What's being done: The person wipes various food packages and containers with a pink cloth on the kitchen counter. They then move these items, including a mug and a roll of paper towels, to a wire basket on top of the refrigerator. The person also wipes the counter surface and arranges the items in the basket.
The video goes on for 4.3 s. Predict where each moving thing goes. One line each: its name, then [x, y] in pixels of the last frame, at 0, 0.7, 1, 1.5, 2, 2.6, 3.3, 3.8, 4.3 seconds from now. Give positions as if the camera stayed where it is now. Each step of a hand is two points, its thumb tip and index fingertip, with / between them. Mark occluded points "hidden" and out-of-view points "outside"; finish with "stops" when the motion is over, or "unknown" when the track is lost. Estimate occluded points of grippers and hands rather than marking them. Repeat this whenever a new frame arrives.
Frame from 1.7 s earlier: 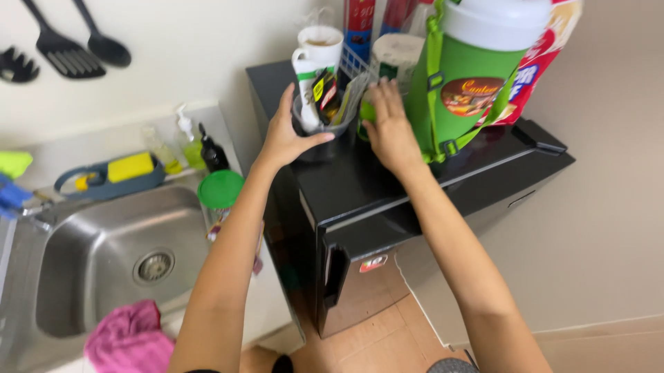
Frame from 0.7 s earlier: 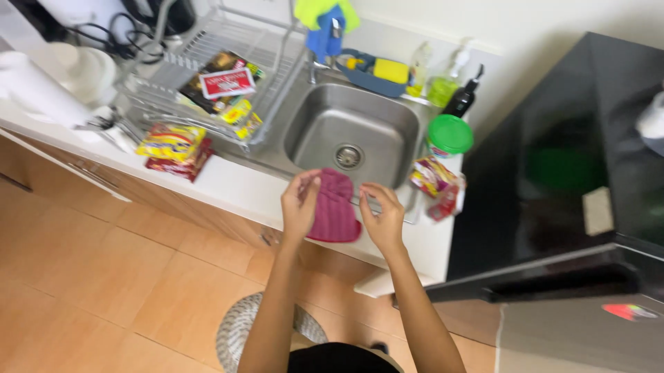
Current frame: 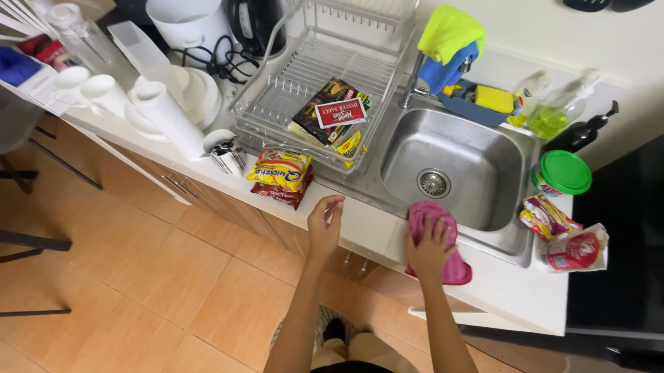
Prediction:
pink cloth: [438, 242] [355, 208] [345, 197] stops
white paper towel roll: [169, 119] [169, 119] [169, 119] [169, 119] [177, 116] [147, 114] [392, 200] [587, 306] outside
left hand: [340, 205]/[342, 198] [305, 201]/[307, 195] [267, 188]/[270, 184] [207, 175]/[205, 170] [183, 152]/[171, 128] [164, 149]/[162, 132] [369, 202]/[366, 195] [523, 269]/[523, 260] outside
right hand: [408, 233]/[429, 216] [335, 219]/[334, 200] [318, 204]/[320, 187] [309, 188]/[319, 173] [185, 133]/[217, 113] [144, 136]/[173, 98] [375, 203]/[413, 177] [562, 293]/[610, 286] outside

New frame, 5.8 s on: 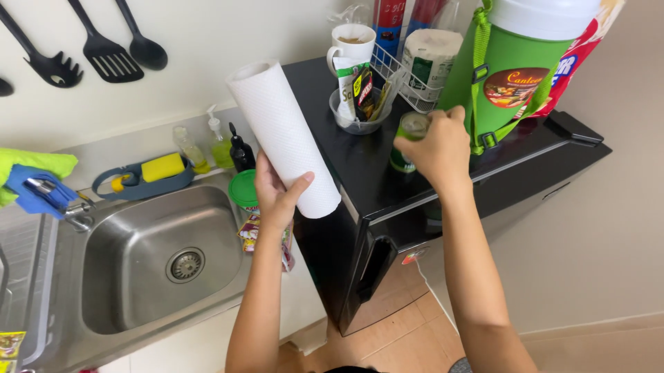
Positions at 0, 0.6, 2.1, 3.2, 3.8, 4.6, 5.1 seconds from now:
white paper towel roll: [283, 140] [248, 109] [252, 123] [75, 364] [184, 203] [258, 136] [282, 106]
small green sardine can: [409, 143] hidden [308, 61] stops
clear plastic tub of seasoning packets: [361, 98] [361, 98] [334, 108] [218, 306] [211, 313] stops
white wire basket with bottles: [410, 73] [410, 73] [410, 73] [410, 73] [410, 73] [402, 60] [412, 52]
left hand: [311, 176]/[280, 139] [279, 141]/[234, 112] [297, 158]/[245, 133] [145, 347]/[69, 372] [251, 232]/[175, 215] [307, 172]/[253, 140] [327, 151]/[277, 113]
right hand: [399, 140]/[427, 122] [287, 81]/[310, 58] [334, 138]/[338, 139] [255, 330]/[240, 321] [340, 184]/[339, 175] [404, 96]/[417, 77] [536, 81]/[551, 77]

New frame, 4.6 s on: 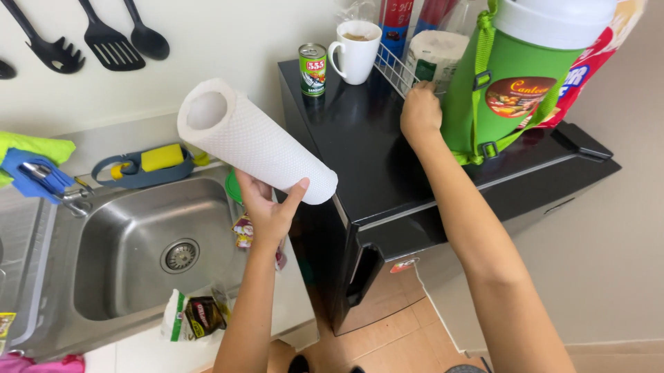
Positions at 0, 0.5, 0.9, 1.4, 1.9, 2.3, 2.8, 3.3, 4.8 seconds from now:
white paper towel roll: [256, 142] [299, 96] [367, 72] [320, 86] [322, 111] [345, 109] [555, 151] [642, 165] [625, 70]
green canteen jug with white lid: [516, 79] [516, 79] [492, 80] [420, 71] [378, 63] stops
white wire basket with bottles: [413, 68] [421, 64] [421, 64] [421, 64] [421, 64] [461, 83] [463, 85] [489, 110] [506, 128]
wrapped toilet paper roll: [436, 60] [436, 60] [436, 60] [436, 60] [436, 60] [436, 60] [436, 60] [436, 60] [507, 109]
left hand: [304, 181]/[251, 146] [327, 161]/[277, 119] [367, 133]/[330, 92] [323, 139]/[276, 105] [317, 163]/[270, 130] [318, 168]/[264, 135] [398, 181]/[355, 143] [431, 184]/[384, 134] [477, 104]/[432, 49]
right hand: [414, 105]/[427, 86] [553, 100]/[569, 96] [468, 119]/[527, 91] [397, 123]/[456, 72] [353, 112]/[411, 69] [449, 92]/[461, 88] [444, 100]/[442, 93] [457, 128]/[452, 119] [497, 134]/[510, 92]

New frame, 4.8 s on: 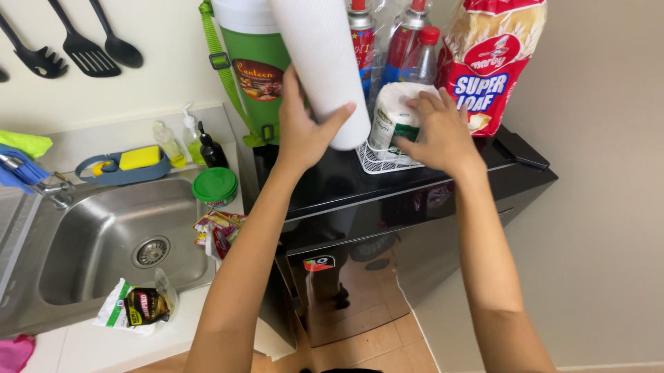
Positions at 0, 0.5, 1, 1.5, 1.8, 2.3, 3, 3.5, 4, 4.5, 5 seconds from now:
white paper towel roll: [324, 64] [371, 44] [370, 51] [402, 48] stops
white wire basket with bottles: [396, 140] [396, 140] [396, 140] [396, 140] [389, 130] [391, 118] [403, 95] [416, 75] [416, 77] [436, 78] [436, 78]
wrapped toilet paper roll: [403, 119] [404, 118] [399, 115] [427, 70] stops
bread loaf in red bag: [488, 68] [488, 68] [488, 68] [488, 68] [488, 68] [488, 68] [512, 85] [508, 82] [502, 84] [393, 64] [372, 63]
left hand: [352, 110]/[307, 61] [383, 80]/[350, 42] [377, 92]/[348, 52] [371, 133]/[335, 94] [367, 140]/[346, 121] [363, 134]/[336, 107] [392, 109]/[365, 94] [409, 93]/[379, 79] [396, 105]/[379, 90] [357, 114]/[351, 98] [358, 117]/[329, 77]
right hand: [398, 144]/[410, 104] [390, 123]/[412, 102] [386, 123]/[405, 98] [406, 153]/[444, 109] [400, 159]/[430, 113] [435, 90]/[542, 60] [465, 113]/[560, 90] [462, 107]/[557, 84] [460, 110]/[548, 85] [361, 72]/[438, 37] [338, 89]/[407, 52]

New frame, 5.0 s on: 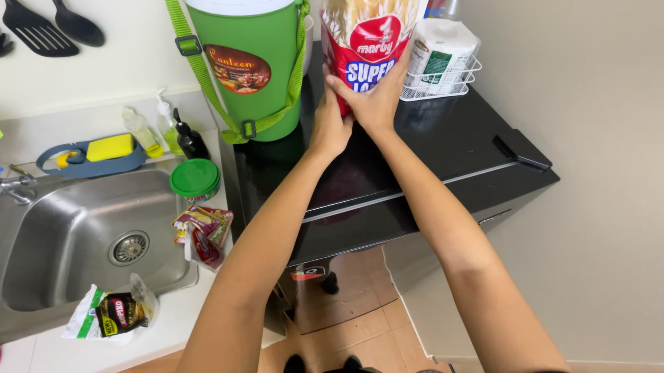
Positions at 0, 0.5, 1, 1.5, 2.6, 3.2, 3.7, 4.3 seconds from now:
green canteen jug with white lid: [247, 60] [247, 60] [247, 60] [247, 60] [247, 60] [247, 60] [246, 65] [371, 105]
bread loaf in red bag: [369, 50] [368, 60] [375, 59] [488, 71] [485, 92] stops
left hand: [351, 110]/[319, 64] [348, 112]/[319, 63] [348, 121]/[328, 65] [434, 134]/[423, 73] [372, 161]/[376, 105] [248, 122]/[218, 103] [269, 133]/[236, 104] [361, 197]/[321, 153]
right hand: [330, 79]/[410, 38] [342, 92]/[393, 54] [352, 90]/[398, 53] [449, 103]/[504, 74] [404, 118]/[429, 97] [302, 105]/[336, 86] [265, 131]/[313, 97] [385, 136]/[399, 119]

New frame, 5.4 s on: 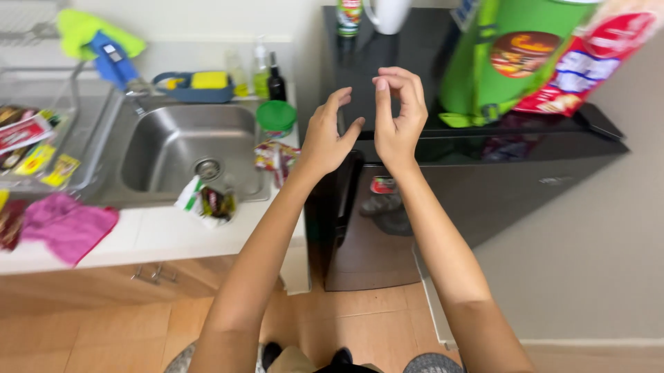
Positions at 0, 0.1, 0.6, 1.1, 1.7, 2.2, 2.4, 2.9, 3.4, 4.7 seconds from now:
pink cloth: [68, 225] [68, 225] [68, 225] [61, 225] [94, 227] [187, 222] [191, 224] [169, 223] [209, 217] [206, 200]
clear plastic tub of seasoning packets: [207, 201] [207, 201] [207, 201] [207, 201] [207, 201] [207, 201] [207, 201] [214, 194] [170, 172] [378, 59]
left hand: [361, 122]/[346, 87] [320, 122]/[302, 90] [80, 200]/[83, 199] [51, 233]/[46, 229] [56, 239]/[56, 233] [131, 211]/[133, 206] [173, 203]/[172, 194] [203, 199]/[200, 202] [149, 181]/[148, 182] [353, 77]/[346, 66]
right hand: [382, 81]/[379, 81] [330, 83]/[329, 80] [83, 191]/[81, 183] [59, 220]/[64, 212] [71, 243]/[69, 225] [167, 233]/[175, 220] [174, 235]/[178, 217] [165, 248]/[169, 229] [209, 226]/[201, 206] [394, 76]/[396, 96]

